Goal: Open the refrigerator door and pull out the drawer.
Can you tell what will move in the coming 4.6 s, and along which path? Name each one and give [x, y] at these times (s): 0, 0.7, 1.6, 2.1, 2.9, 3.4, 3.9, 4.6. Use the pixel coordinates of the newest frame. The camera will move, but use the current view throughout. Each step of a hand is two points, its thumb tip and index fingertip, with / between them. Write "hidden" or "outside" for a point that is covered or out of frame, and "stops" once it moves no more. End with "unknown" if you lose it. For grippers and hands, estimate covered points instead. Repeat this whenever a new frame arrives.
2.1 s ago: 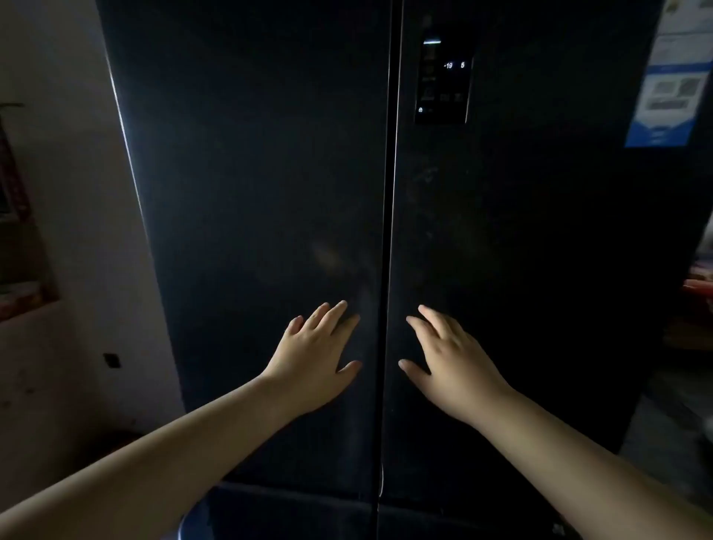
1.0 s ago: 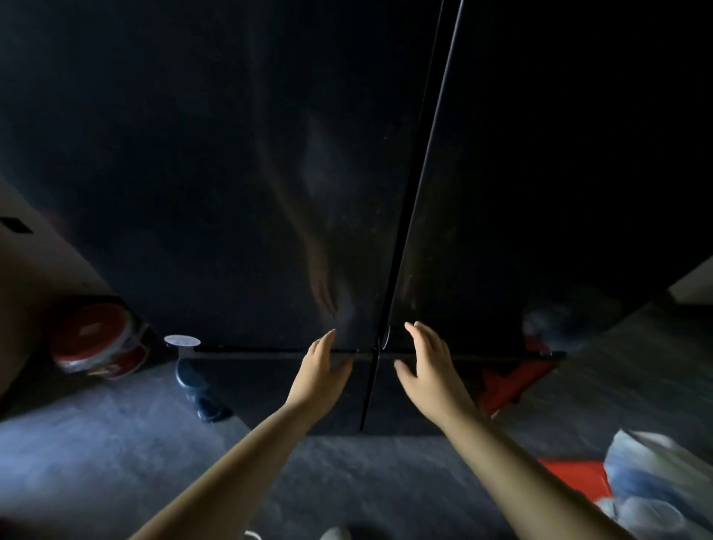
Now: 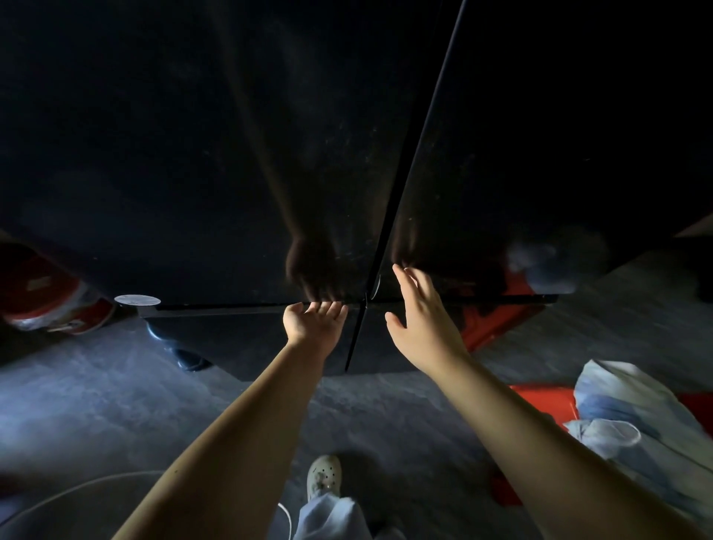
left-hinged black refrigerator door: [212, 150] [223, 159] [138, 296] outside hidden hidden outside outside
left hand: [308, 305]/[329, 299] [308, 309]/[313, 311] [255, 399]/[251, 380] outside/[216, 515] outside outside outside outside
right hand: [388, 308]/[398, 261] [362, 332]/[383, 271] [366, 379]/[376, 299] [342, 509]/[329, 436] [223, 529]/[155, 485] outside outside [95, 486]/[83, 419]

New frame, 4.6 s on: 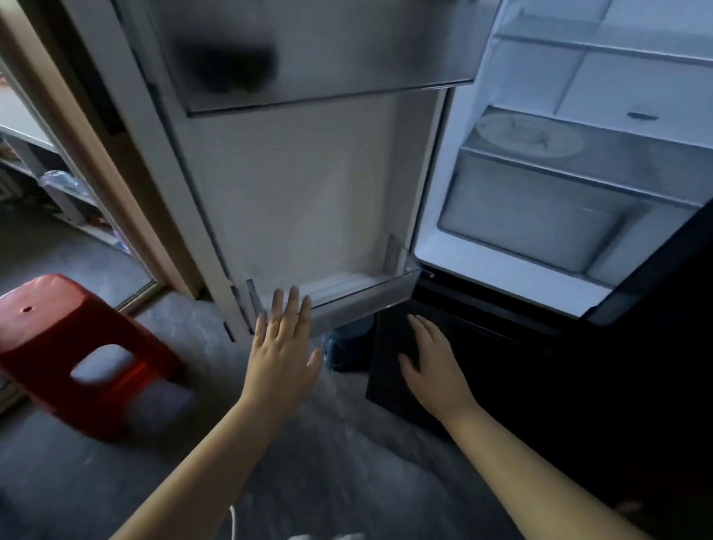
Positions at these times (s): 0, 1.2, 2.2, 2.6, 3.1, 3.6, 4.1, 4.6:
left-hinged black refrigerator door: [301, 167] [378, 266] stops
right-hinged black refrigerator door with display: [663, 356] outside outside outside outside hidden outside outside
left hand: [319, 350]/[303, 299] [696, 281]/[691, 228] outside/[701, 251] outside outside outside outside outside
right hand: [401, 353]/[409, 313] [677, 377]/[679, 374] [680, 402]/[629, 385] outside outside unknown

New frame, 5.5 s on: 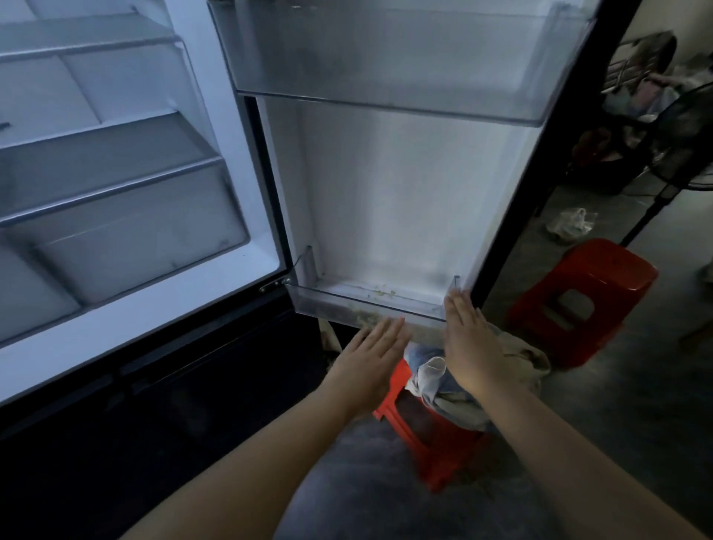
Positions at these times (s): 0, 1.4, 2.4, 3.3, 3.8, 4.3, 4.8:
right-hinged black refrigerator door with display: [401, 167] [268, 264] stops
clear plastic refrigerator drawer: [28, 284] outside outside outside outside outside outside
clear plastic refrigerator drawer with dark specks: [134, 239] [199, 231] [192, 240] [175, 258] [163, 266] stops
left hand: [390, 366]/[406, 323] outside outside outside outside outside outside
right hand: [449, 331]/[450, 290] [56, 239]/[56, 246] [91, 244]/[68, 253] [85, 288]/[74, 292] [87, 300]/[74, 307] [98, 292]/[86, 291] [45, 315]/[31, 322]

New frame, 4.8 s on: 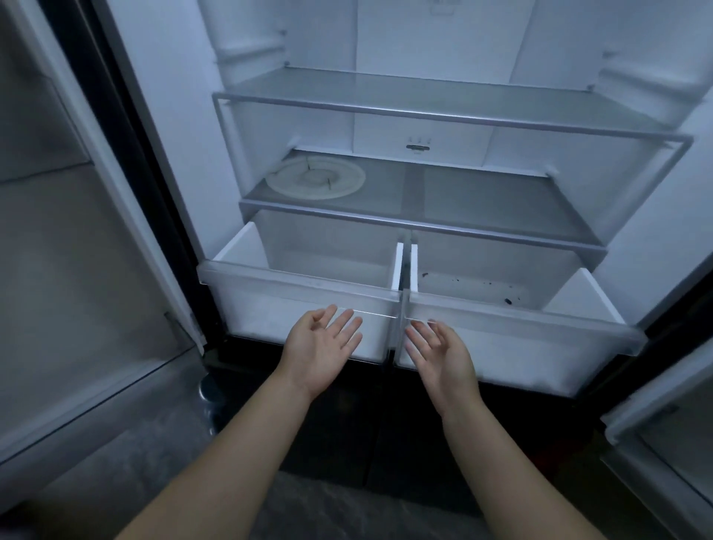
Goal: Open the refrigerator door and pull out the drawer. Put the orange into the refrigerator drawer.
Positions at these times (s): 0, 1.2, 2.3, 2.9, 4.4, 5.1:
left hand: [330, 312]/[343, 304] outside unknown
right hand: [429, 323]/[416, 320] outside unknown

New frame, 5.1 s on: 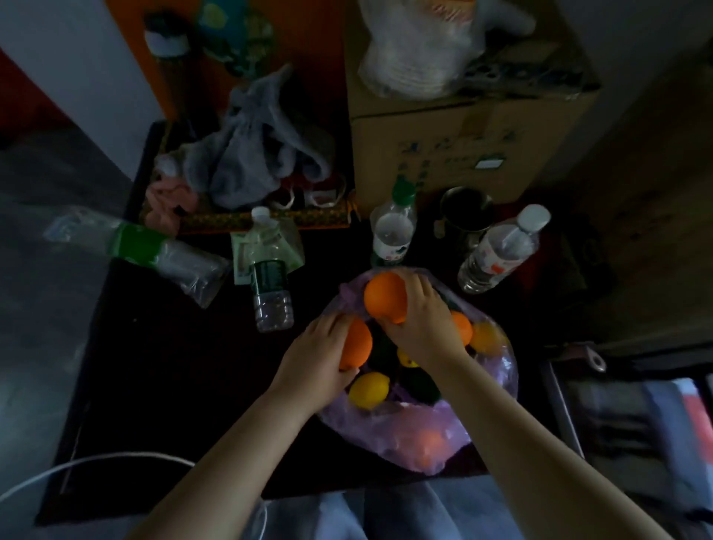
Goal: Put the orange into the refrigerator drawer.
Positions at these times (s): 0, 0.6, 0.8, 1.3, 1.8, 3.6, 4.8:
orange: [353, 343] [367, 391] [425, 531] hidden hidden hidden hidden
orange: [387, 297] [448, 476] outside hidden hidden hidden hidden
left hand: [358, 367]/[355, 311] [346, 465]/[379, 365] outside unknown
right hand: [378, 316]/[395, 270] [407, 503]/[480, 454] outside unknown

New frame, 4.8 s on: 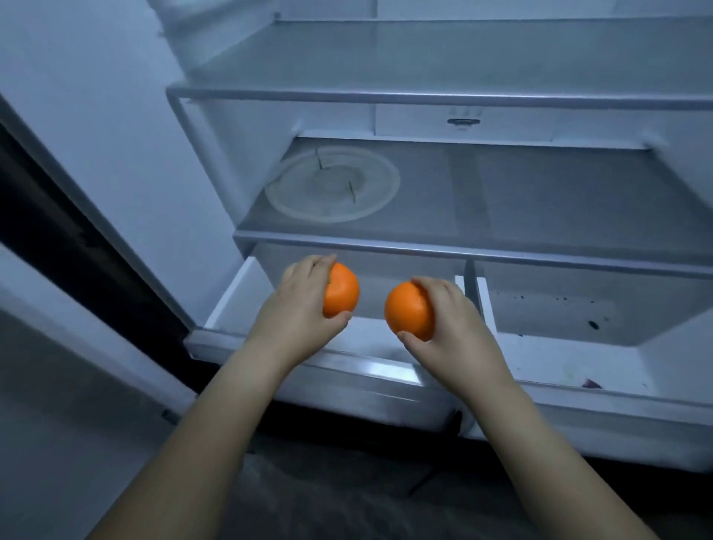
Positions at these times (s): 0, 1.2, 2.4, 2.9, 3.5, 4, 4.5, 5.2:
orange: [338, 288] [331, 352] [331, 352] [331, 352] hidden hidden hidden hidden
orange: [410, 310] [394, 398] [394, 398] [394, 398] hidden hidden hidden hidden
left hand: [348, 308]/[332, 249] [329, 332]/[315, 318] [260, 501]/[207, 454] outside unknown
right hand: [401, 330]/[412, 276] [384, 333]/[385, 305] [386, 417]/[385, 354] outside unknown

